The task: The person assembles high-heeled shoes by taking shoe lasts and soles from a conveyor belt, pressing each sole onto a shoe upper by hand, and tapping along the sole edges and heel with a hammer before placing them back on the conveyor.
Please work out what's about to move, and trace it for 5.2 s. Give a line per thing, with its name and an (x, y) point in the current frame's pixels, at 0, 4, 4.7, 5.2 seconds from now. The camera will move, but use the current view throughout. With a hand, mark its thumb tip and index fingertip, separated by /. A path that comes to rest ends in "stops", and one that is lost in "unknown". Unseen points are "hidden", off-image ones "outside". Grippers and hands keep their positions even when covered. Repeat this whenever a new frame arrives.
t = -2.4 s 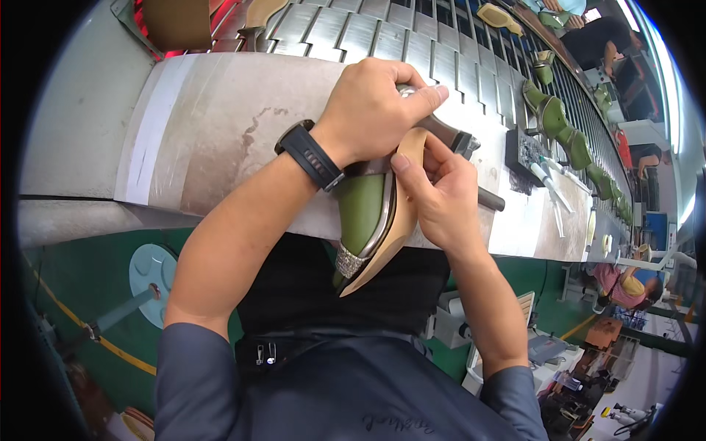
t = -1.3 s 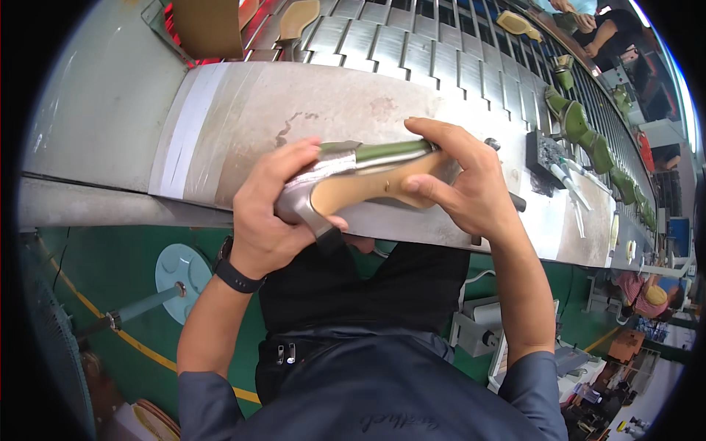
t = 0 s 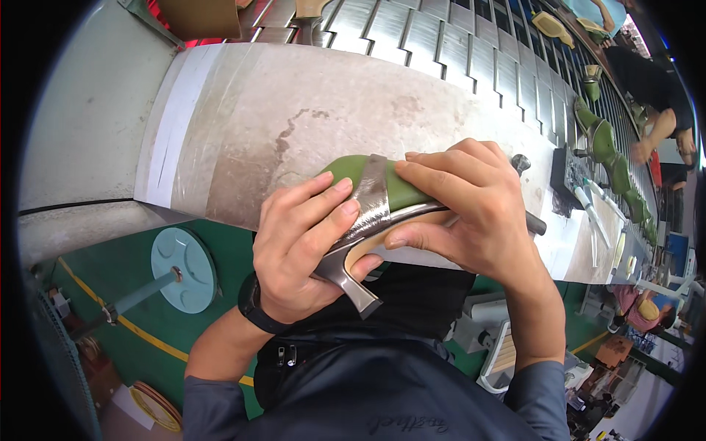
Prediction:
green last with silver high-heeled shoe and tan sole: (375, 209) (436, 162) (432, 163) (402, 168)
black cobbler's hammer: (527, 216) (545, 119) (495, 251) (467, 264)
left hand: (378, 258)/(355, 199) (428, 199)/(459, 96) (434, 193)/(458, 93) (404, 153)/(407, 119)
right hand: (397, 243)/(408, 165) (515, 91)/(503, 86) (456, 225)/(476, 187) (427, 232)/(449, 197)

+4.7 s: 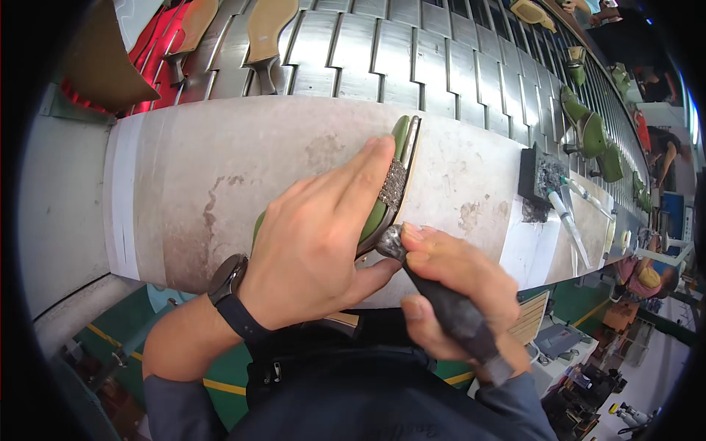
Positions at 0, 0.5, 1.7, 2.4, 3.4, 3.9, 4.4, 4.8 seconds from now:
green last with silver high-heeled shoe and tan sole: (370, 220) (337, 231) (242, 330) (305, 376) (287, 258) (273, 260) (280, 256) (281, 255)
black cobbler's hammer: (447, 306) (415, 325) (491, 250) outside (416, 328) (409, 363) (385, 434) (410, 382)
left hand: (380, 244)/(391, 132) (333, 220)/(337, 172) unknown
right hand: (398, 289)/(414, 253) (370, 296)/(383, 269) (467, 238)/(458, 223) outside (391, 324)/(378, 304) (362, 367)/(357, 345) (339, 424)/(332, 408) (364, 383)/(363, 355)

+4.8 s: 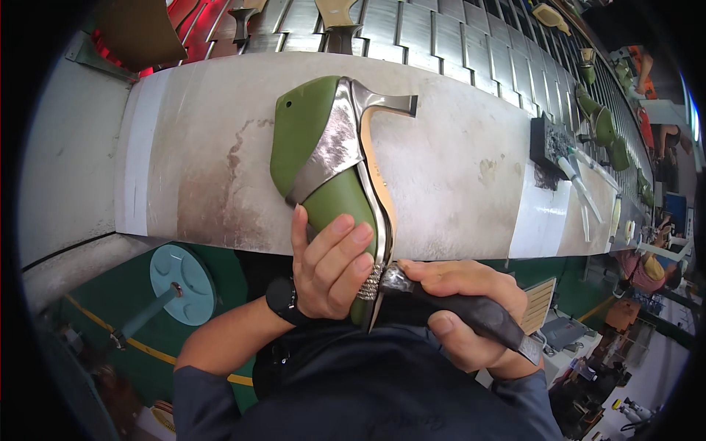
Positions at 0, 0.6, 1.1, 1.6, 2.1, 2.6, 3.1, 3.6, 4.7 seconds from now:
green last with silver high-heeled shoe and tan sole: (336, 187) (349, 207) (345, 198) (342, 188) (339, 180) (331, 175) (324, 168) (256, 138) (500, 40)
black cobbler's hammer: (469, 310) (477, 186) (442, 122) (443, 124) (506, 280) (476, 268) (451, 272) (425, 170) (425, 170)
tan sole with dark heel: (336, 15) (336, 15) (336, 15) (336, 15) (336, 15) (336, 15) (336, 15) (336, 15) (370, 4)
left hand: (367, 260)/(365, 252) (374, 272)/(376, 265) unknown
right hand: (421, 316)/(427, 277) (430, 200)/(416, 183) (398, 122)/(391, 120) (389, 134)/(381, 140) (476, 295)/(469, 240) (422, 274)/(425, 238) (394, 270)/(393, 232) (432, 183)/(388, 166) (373, 46)/(380, 42)

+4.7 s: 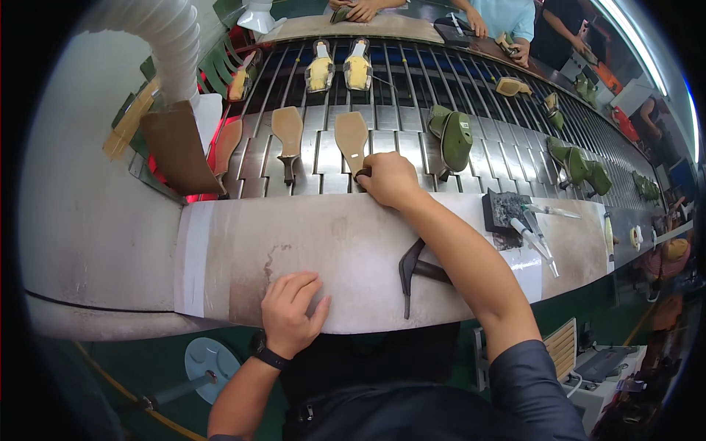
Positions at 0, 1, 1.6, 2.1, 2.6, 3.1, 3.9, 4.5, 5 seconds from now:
tan sole with dark heel: (353, 143) (340, 166) (333, 226) stops
green last with silver straps and yellow underside: (357, 67) (347, 64) (325, 237) (379, 388) (411, 379) (417, 380) (428, 384) (437, 381) (436, 364)
left hand: (322, 295)/(318, 281) (356, 75)/(328, 69) (285, 309)/(282, 214) (326, 331)/(374, 330) (367, 368)/(370, 366) (389, 382)/(390, 375) (400, 348)/(399, 352) (438, 407)/(447, 372) (438, 409)/(413, 365)
right hand: (363, 175)/(368, 170) (355, 200)/(357, 184) (391, 367)/(398, 319) (389, 405)/(394, 340) (407, 382)/(401, 342) (431, 374)/(393, 351) (459, 328)/(408, 331) (475, 326)/(438, 326) (470, 349)/(438, 310)

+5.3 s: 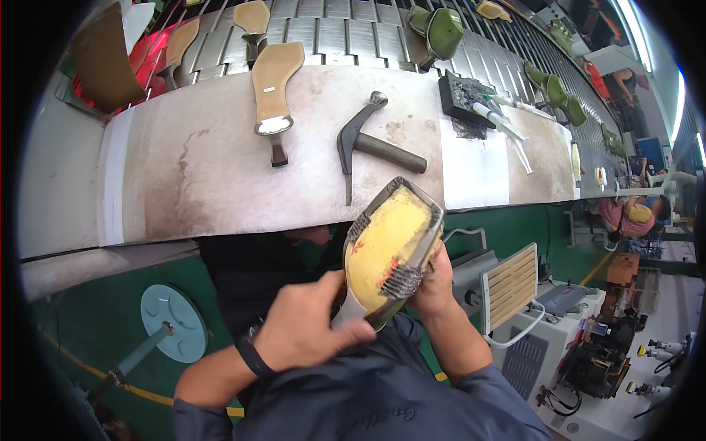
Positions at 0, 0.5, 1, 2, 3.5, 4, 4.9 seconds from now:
green last with silver straps and yellow underside: (388, 256) (340, 323) (349, 315) (321, 345) (229, 284) (243, 280) (230, 281)
left hand: (378, 328)/(350, 273) (270, 261)/(321, 225) (340, 346)/(346, 285) (329, 373)/(319, 306) (231, 292)/(229, 247) (258, 280)/(237, 253) (235, 277)/(218, 249)
right hand: (431, 238)/(385, 219) (323, 242)/(311, 244) (342, 226)/(329, 233) (306, 317)/(289, 299) (275, 291)/(277, 283) (289, 281)/(285, 263) (349, 199)/(351, 202)

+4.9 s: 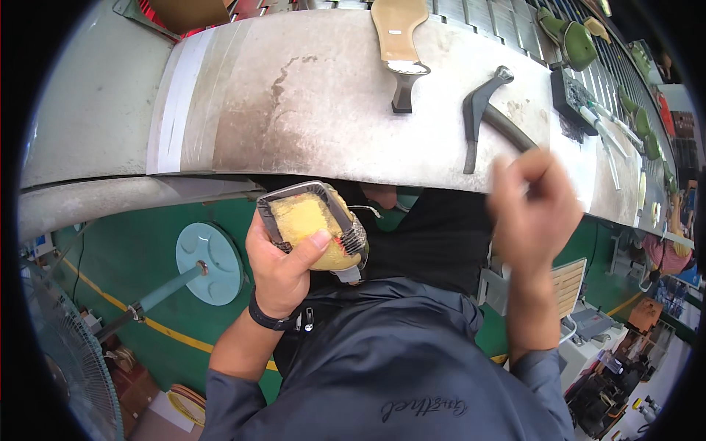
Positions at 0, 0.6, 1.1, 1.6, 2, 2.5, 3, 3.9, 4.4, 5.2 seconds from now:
tan sole with dark heel: (399, 42) (399, 42) (399, 42) (399, 42) (399, 42) (399, 42) (399, 42) (399, 42) (399, 42) (454, 156)
green last with silver straps and yellow underside: (314, 232) (315, 233) (322, 230) (326, 230) (335, 230) (314, 217) (295, 237) (305, 242) (220, 35) (212, 17)
left hand: (324, 228)/(305, 193) (325, 237)/(305, 201) (339, 232)/(314, 201) (343, 233)/(316, 205) (353, 229)/(324, 206) (319, 210)/(309, 174) (312, 256)/(281, 178) (334, 304)/(285, 309) outside outside
right hand: (488, 168)/(491, 171) (388, 223)/(393, 205) (373, 236)/(381, 232) (381, 237)/(387, 232) (376, 237)/(380, 230) (370, 261)/(362, 234) (354, 258)/(356, 197) (367, 306)/(355, 252) (399, 102)/(428, 49) (441, 211)/(431, 189)

